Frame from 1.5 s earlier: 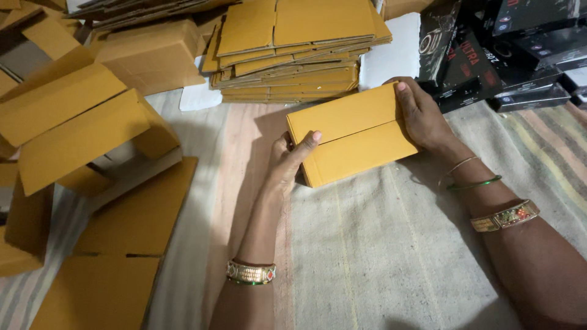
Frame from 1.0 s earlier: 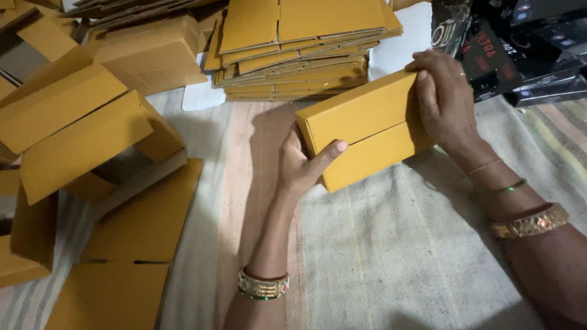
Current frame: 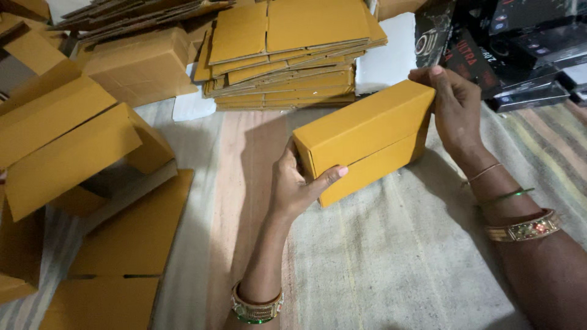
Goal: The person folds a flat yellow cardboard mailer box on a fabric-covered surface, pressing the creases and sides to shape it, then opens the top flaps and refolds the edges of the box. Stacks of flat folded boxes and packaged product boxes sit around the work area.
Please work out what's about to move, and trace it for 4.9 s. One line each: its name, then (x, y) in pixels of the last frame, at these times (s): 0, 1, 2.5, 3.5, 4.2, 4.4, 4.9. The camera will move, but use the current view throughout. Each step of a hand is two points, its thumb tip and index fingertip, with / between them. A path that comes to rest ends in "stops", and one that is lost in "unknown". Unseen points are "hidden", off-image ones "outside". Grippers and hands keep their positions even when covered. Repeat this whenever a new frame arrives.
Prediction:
yellow cardboard mailer box: (365, 141) (336, 144) (355, 138) (365, 150) (370, 147) (371, 146) (360, 149)
left hand: (344, 167)/(322, 137) (388, 178)/(347, 92) (332, 160)/(320, 136) (322, 151)/(331, 146) (318, 159)/(328, 145) (318, 156)/(328, 148) (318, 154)/(332, 147)
right hand: (434, 66)/(412, 71) (387, 82)/(374, 90) (418, 71)/(395, 71) (388, 126)/(378, 112) (339, 165)/(332, 135) (341, 162)/(331, 129) (390, 118)/(396, 97)

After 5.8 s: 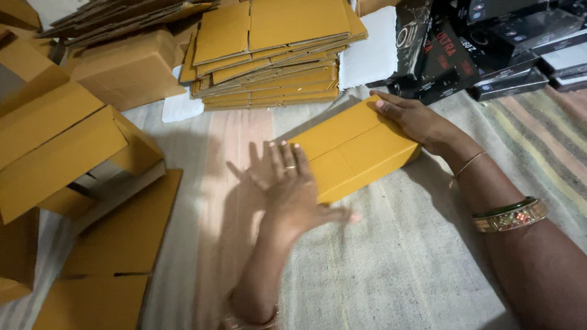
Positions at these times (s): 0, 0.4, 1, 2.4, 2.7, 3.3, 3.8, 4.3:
yellow cardboard mailer box: (273, 27) (273, 27) (273, 27) (273, 27) (273, 27) (273, 27) (273, 27) (262, 57)
left hand: (357, 220)/(295, 148) (401, 177)/(359, 104) (410, 164)/(364, 93) (322, 151)/(313, 139) (321, 148)/(314, 143) (171, 140)/(217, 115) (234, 56)/(239, 76) (225, 118)/(230, 120)
right hand: (379, 101)/(371, 96) (374, 100)/(364, 94) (372, 97)/(358, 95) (326, 158)/(309, 131) (368, 115)/(361, 91) (388, 92)/(389, 71) (375, 96)/(382, 74) (384, 91)/(386, 80)

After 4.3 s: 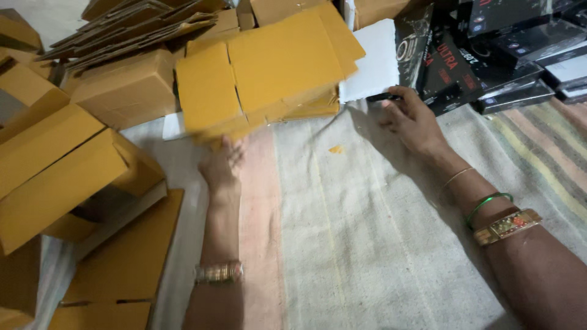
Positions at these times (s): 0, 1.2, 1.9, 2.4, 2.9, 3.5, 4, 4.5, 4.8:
yellow cardboard mailer box: (261, 73) (298, 118) (353, 155) (352, 167) (348, 168) (342, 174) (348, 178) stops
left hand: (225, 132)/(231, 134) (214, 143)/(218, 149) (261, 171)/(260, 131) (304, 163)/(271, 121) (302, 165)/(251, 134) (288, 170)/(244, 135) (308, 184)/(299, 174) (317, 177)/(302, 154) (301, 191)/(296, 148)
right hand: (385, 103)/(387, 91) (401, 100)/(402, 90) (484, 57)/(432, 77) (484, 76)/(396, 137) (428, 126)/(422, 148) (387, 137)/(389, 82) (389, 138)/(372, 108) (391, 130)/(390, 114) (397, 120)/(393, 109)

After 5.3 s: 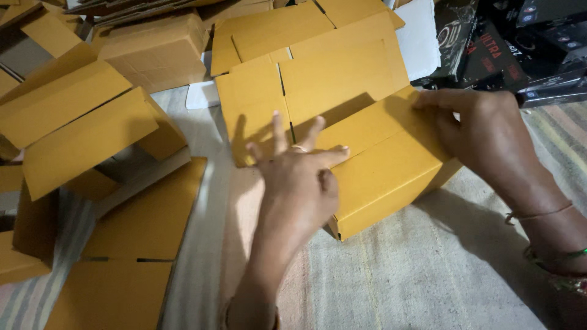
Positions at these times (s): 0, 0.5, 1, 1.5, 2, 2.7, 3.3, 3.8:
yellow cardboard mailer box: (378, 160) (379, 155) (379, 156) (381, 155) (381, 156) (386, 151) (377, 163) (377, 163)
left hand: (321, 177)/(342, 159) (410, 185)/(361, 149) (401, 207)/(337, 146) (402, 218)/(360, 136) (406, 219)/(310, 140) (416, 243)/(353, 133) (415, 184)/(340, 119) (321, 161)/(320, 165)
right hand: (437, 111)/(426, 103) (395, 155)/(386, 140) (430, 118)/(427, 106) (380, 159)/(367, 122) (419, 122)/(412, 91) (380, 165)/(362, 122) (399, 124)/(400, 87) (411, 106)/(426, 98)

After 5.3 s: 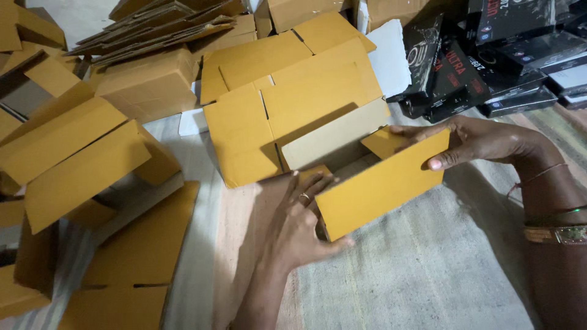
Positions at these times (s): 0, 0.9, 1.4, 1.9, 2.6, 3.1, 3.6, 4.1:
yellow cardboard mailer box: (369, 172) (369, 178) (372, 181) (377, 186) (374, 185) (362, 179) (342, 166) (341, 156)
left hand: (348, 239)/(338, 190) (321, 197)/(314, 211) (328, 202)/(305, 166) (327, 200)/(313, 192) (323, 199)/(321, 196) (321, 201)/(279, 167) (306, 184)/(296, 168) (313, 174)/(257, 144)
right hand: (426, 171)/(400, 148) (421, 152)/(422, 133) (401, 110)/(392, 106) (410, 109)/(401, 120) (402, 130)/(411, 134) (387, 117)/(384, 132) (381, 113)/(373, 118) (385, 106)/(373, 98)

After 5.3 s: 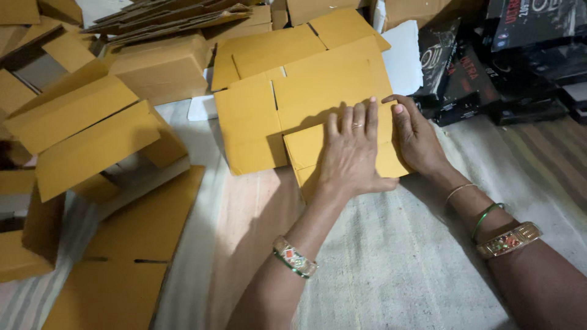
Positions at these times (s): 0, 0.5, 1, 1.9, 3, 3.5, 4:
yellow cardboard mailer box: (349, 154) (350, 150) (358, 151) (357, 154) (376, 156) (369, 157) (359, 157)
left hand: (395, 183)/(368, 99) (352, 175)/(303, 116) (333, 158)/(323, 138) (336, 159)/(321, 140) (356, 179)/(334, 144) (352, 174)/(328, 144) (350, 172)/(327, 143)
right hand: (397, 106)/(387, 101) (399, 103)/(389, 99) (411, 102)/(408, 89) (409, 105)/(410, 79) (341, 148)/(333, 133) (428, 88)/(415, 101) (393, 112)/(393, 91)

